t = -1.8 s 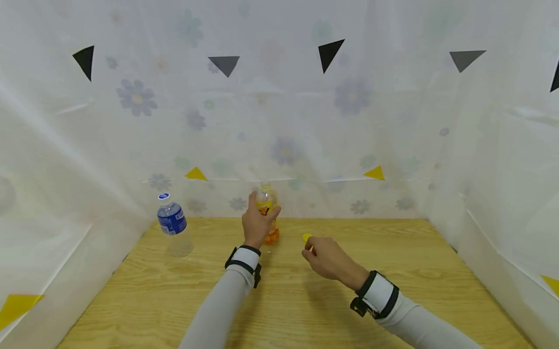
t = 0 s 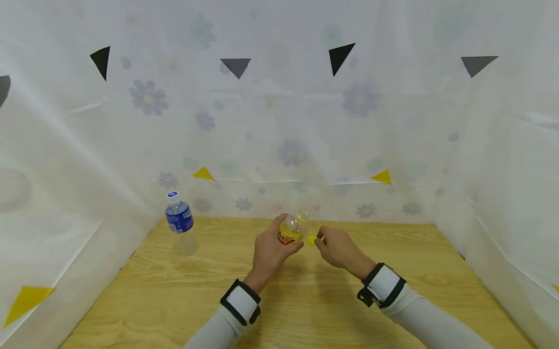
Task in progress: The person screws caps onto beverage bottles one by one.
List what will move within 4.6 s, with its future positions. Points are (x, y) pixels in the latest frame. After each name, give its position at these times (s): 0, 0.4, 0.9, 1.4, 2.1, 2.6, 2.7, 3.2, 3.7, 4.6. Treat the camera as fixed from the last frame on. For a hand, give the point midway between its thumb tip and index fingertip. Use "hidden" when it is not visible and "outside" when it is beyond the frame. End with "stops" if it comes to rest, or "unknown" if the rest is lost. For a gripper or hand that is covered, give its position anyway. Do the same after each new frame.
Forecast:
yellow bottle cap: (312, 239) (312, 239) hidden hidden (315, 221) (318, 234) (319, 235) (321, 237) (322, 243) (312, 208)
right hand: (318, 241) (311, 214) (312, 236) (315, 238) (312, 222) (314, 235) (314, 236) (319, 239) (320, 246) (311, 210)

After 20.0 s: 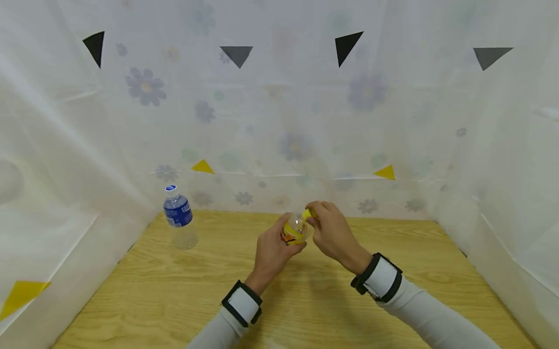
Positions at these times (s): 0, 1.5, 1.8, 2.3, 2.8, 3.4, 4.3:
yellow-labeled drink bottle: (293, 232) (294, 232) (294, 233) (295, 232) (294, 233) (278, 214) (216, 217)
yellow bottle cap: (308, 214) (312, 215) (312, 215) (313, 215) (314, 216) (288, 196) (211, 186)
left hand: (303, 229) (304, 230) (303, 230) (304, 230) (305, 231) (285, 210) (218, 203)
right hand: (309, 214) (312, 218) (313, 218) (313, 218) (314, 219) (304, 219) (316, 235)

